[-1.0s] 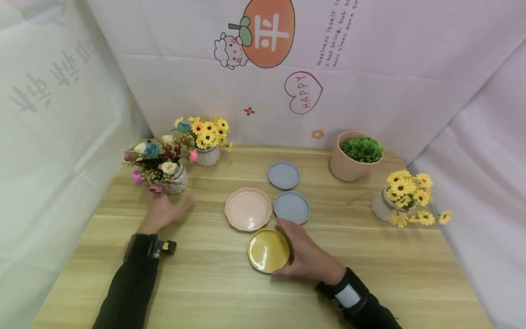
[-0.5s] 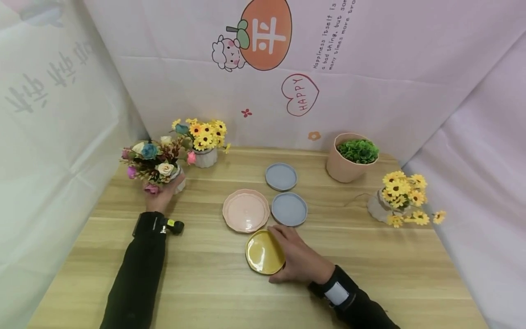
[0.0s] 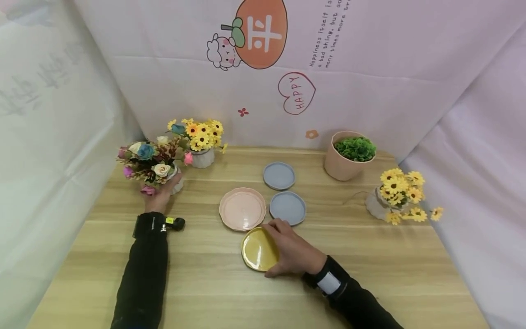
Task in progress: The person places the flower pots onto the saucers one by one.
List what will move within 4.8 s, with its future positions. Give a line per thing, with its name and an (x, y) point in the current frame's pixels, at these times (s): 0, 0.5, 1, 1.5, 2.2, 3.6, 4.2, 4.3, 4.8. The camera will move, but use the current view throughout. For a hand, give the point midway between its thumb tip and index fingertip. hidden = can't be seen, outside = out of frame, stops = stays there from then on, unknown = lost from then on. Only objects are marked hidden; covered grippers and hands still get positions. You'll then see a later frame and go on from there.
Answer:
white pot of multicolored roses: (159, 168) (157, 169) (157, 169) (158, 170) (161, 171) (168, 176) (173, 177) (173, 177) (178, 177)
yellow saucer: (261, 249) (252, 239) (245, 227) (244, 216) stops
pink saucer: (242, 208) (237, 201) (234, 190) (231, 183) stops
left hand: (170, 166) (174, 166) (172, 167) (175, 169) (174, 171) (178, 178) (181, 182) (181, 183) (187, 186)
right hand: (268, 249) (259, 241) (252, 229) (250, 218) stops

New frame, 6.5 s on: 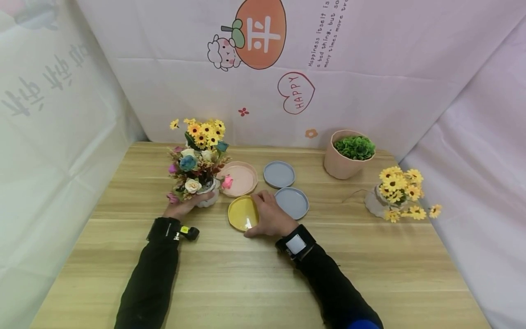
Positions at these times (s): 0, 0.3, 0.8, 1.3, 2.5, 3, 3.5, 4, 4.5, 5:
white pot of multicolored roses: (198, 177) (202, 179) (211, 180) (216, 181) (235, 187) (244, 191) (247, 195) (247, 195) (244, 195) (236, 195)
pink saucer: (237, 179) (240, 179) (245, 178) stops
left hand: (207, 183) (212, 183) (220, 183) (223, 186) (246, 191) (255, 196) (256, 198) (257, 203) (256, 204) (250, 205)

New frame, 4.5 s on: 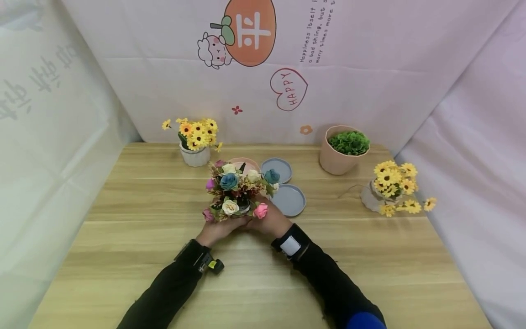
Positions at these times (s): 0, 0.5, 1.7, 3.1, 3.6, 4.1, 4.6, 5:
white pot of multicolored roses: (238, 194) (231, 194) (198, 197) (155, 197) (147, 192) (142, 185) (139, 181) (140, 180)
left hand: (251, 203) (244, 204) (217, 208) (174, 211) (168, 211) (162, 203) (162, 201) (157, 193)
right hand: (244, 210) (239, 210) (211, 216) (176, 210) (167, 207) (164, 203) (161, 194) (161, 193)

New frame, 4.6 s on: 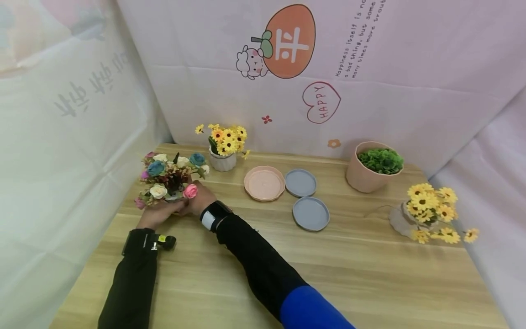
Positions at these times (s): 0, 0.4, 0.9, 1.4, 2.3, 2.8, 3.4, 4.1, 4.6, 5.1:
pink saucer: (265, 183) (265, 183) (265, 183) (265, 183) (264, 184) (264, 184) (266, 182) (265, 189) (264, 197) (263, 206)
left hand: (189, 201) (185, 194) (182, 207) (212, 222) (262, 185) (268, 185) (270, 183) (268, 190) (267, 197) (266, 207)
right hand: (189, 195) (189, 194) (200, 199) (254, 197) (359, 167) (362, 166) (362, 166) (362, 164) (362, 167) (360, 172)

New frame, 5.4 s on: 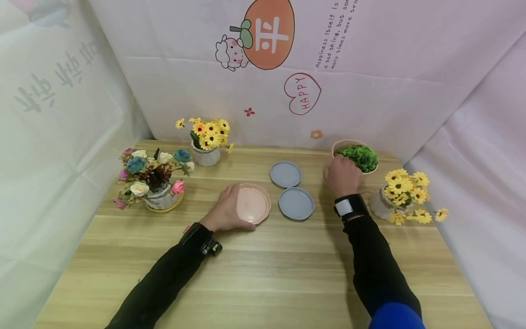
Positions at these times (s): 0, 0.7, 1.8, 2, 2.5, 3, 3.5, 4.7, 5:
pink saucer: (250, 204) (253, 216) (262, 225) (264, 226) (267, 227) (270, 227) (270, 227) hidden hidden
pink pot with green plant: (353, 164) (351, 174) (347, 193) (346, 196) (342, 203) (331, 209) (321, 210) (278, 208) (276, 211)
blue-gray saucer: (297, 204) (297, 204) (297, 204) (297, 204) (294, 201) (289, 196) (286, 195) (291, 191) (292, 190)
left hand: (254, 206) (256, 216) (265, 225) (267, 226) unknown
right hand: (341, 165) (339, 177) (335, 203) (333, 207) (328, 217) (318, 224) (309, 227) (272, 230) (269, 235)

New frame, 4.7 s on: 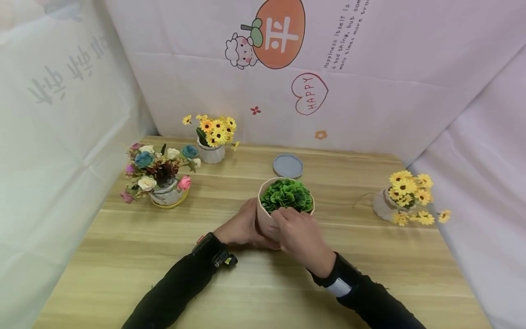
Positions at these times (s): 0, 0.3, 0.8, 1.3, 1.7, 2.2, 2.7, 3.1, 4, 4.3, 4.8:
pink saucer: hidden hidden (275, 237) (278, 238) (278, 238) (275, 237) (265, 229) (259, 220) (256, 204) (256, 199) (256, 189)
pink pot with green plant: (285, 207) (282, 209) (283, 211) (286, 212) (284, 212) (279, 209) (267, 201) (260, 194) (256, 179) (256, 174) (256, 165)
left hand: (284, 220) (277, 214) (272, 207) (282, 211) (280, 210) (274, 207) (262, 199) (256, 191) (254, 176) (254, 170) (254, 160)
right hand: (278, 228) (275, 233) (284, 222) (298, 215) (296, 214) (289, 211) (279, 202) (273, 195) (270, 179) (270, 174) (272, 165)

